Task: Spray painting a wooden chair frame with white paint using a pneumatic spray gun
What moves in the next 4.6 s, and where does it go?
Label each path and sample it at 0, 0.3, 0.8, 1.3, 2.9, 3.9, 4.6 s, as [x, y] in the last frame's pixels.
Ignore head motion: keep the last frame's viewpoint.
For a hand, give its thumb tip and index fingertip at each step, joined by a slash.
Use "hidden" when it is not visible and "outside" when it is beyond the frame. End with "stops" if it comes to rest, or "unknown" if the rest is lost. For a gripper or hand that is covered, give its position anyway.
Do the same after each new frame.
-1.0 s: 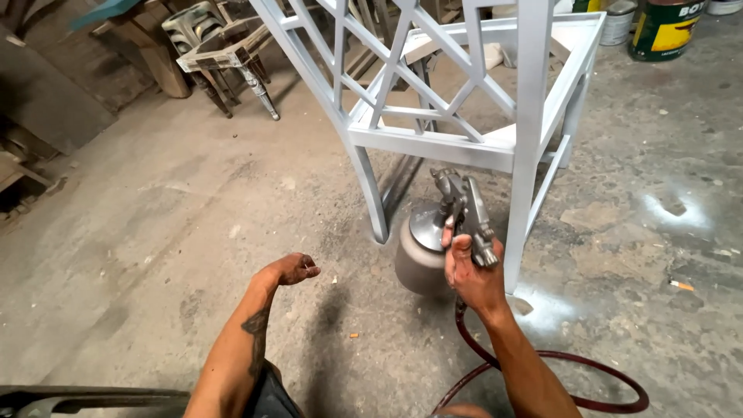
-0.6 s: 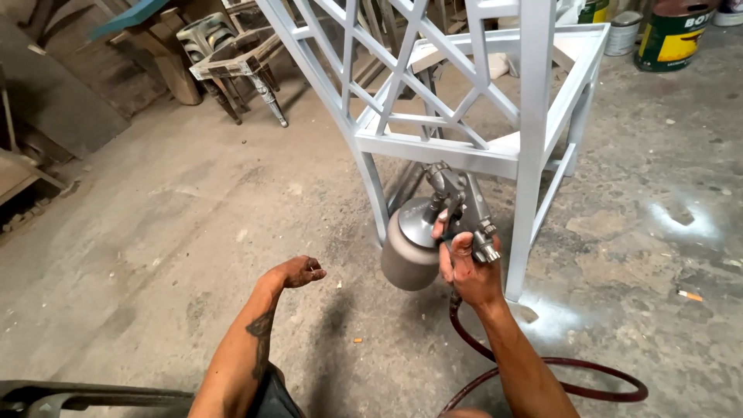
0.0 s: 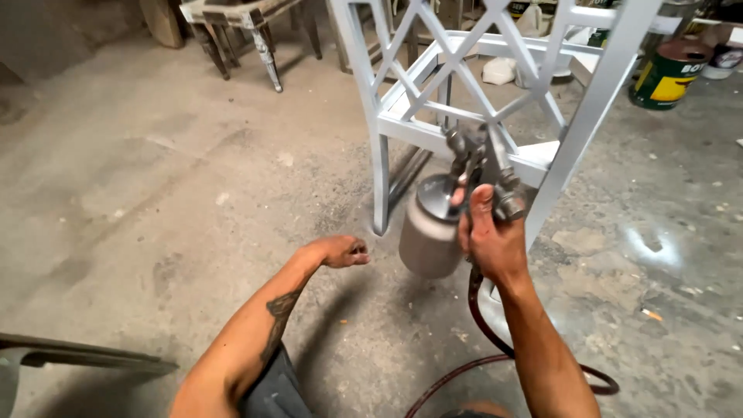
metal pneumatic spray gun with paint cup and red hose: [455, 203] [454, 224] [452, 244] [497, 253] [560, 268] [516, 236] [440, 199]
left hand: [369, 259]/[364, 257] [391, 262]/[388, 255] [415, 293]/[412, 257] [453, 295]/[445, 264] [504, 311]/[491, 260] [475, 298]/[461, 243] [407, 268]/[419, 232]
right hand: [479, 179]/[450, 204] [480, 208]/[461, 227] [467, 235]/[457, 254] [529, 238]/[499, 254] [601, 277]/[573, 277] [544, 232]/[531, 243] [450, 183]/[450, 199]

